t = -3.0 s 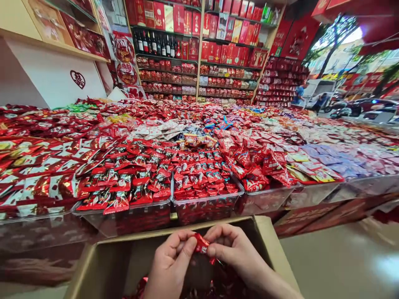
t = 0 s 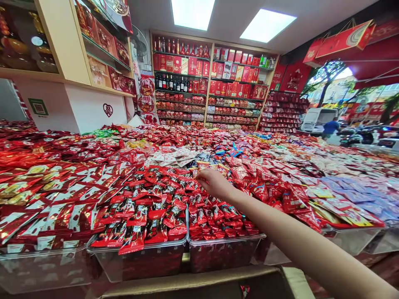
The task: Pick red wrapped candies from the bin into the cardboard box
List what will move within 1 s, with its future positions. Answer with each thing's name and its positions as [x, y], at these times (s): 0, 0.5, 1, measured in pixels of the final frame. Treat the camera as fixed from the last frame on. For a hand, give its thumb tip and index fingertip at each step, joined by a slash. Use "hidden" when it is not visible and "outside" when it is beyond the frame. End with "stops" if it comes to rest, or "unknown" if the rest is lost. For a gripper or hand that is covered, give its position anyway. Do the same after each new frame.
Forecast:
right hand: [200, 182]/[196, 182] outside outside

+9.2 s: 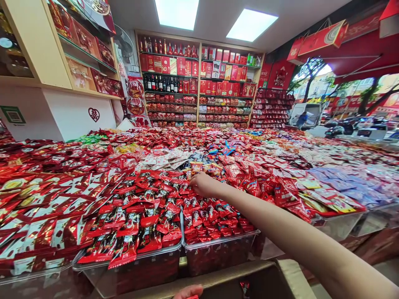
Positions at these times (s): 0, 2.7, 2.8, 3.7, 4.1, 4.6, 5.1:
red wrapped candy: hidden hidden hidden outside [217, 241] [191, 213] [193, 217]

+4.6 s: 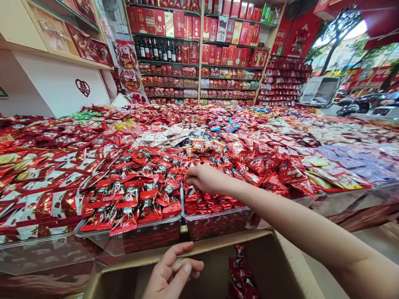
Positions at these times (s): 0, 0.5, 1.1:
red wrapped candy: [189, 188] [190, 191] [191, 206]
right hand: [189, 181]/[186, 183] [191, 188]/[191, 191] [193, 203]/[192, 205]

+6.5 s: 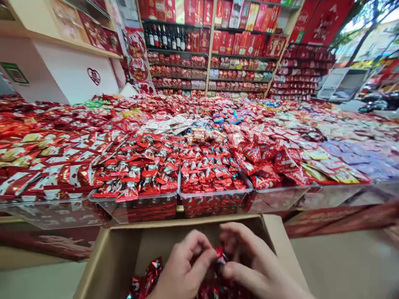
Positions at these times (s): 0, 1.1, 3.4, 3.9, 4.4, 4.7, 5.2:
red wrapped candy: [220, 257] [214, 236] hidden hidden hidden hidden hidden
red wrapped candy with blue patch: hidden hidden hidden [203, 256] [214, 244] [213, 242] [211, 246]
left hand: [211, 252]/[210, 258] [191, 230]/[195, 231] [193, 272]/[193, 269] [200, 258]/[196, 262] [208, 240]/[209, 240] [208, 245]/[204, 233] [209, 249]/[206, 240]
right hand: [225, 262]/[221, 233] [215, 233]/[212, 227] unknown

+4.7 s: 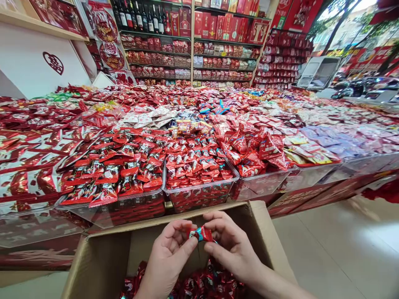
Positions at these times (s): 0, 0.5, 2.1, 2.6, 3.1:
red wrapped candy with blue patch: [201, 235] [199, 239] [219, 156] [220, 154] hidden
right hand: [208, 246]/[205, 229] [209, 241]/[207, 232] [227, 163]/[226, 166] [232, 160]/[226, 161] [228, 192]/[222, 191]

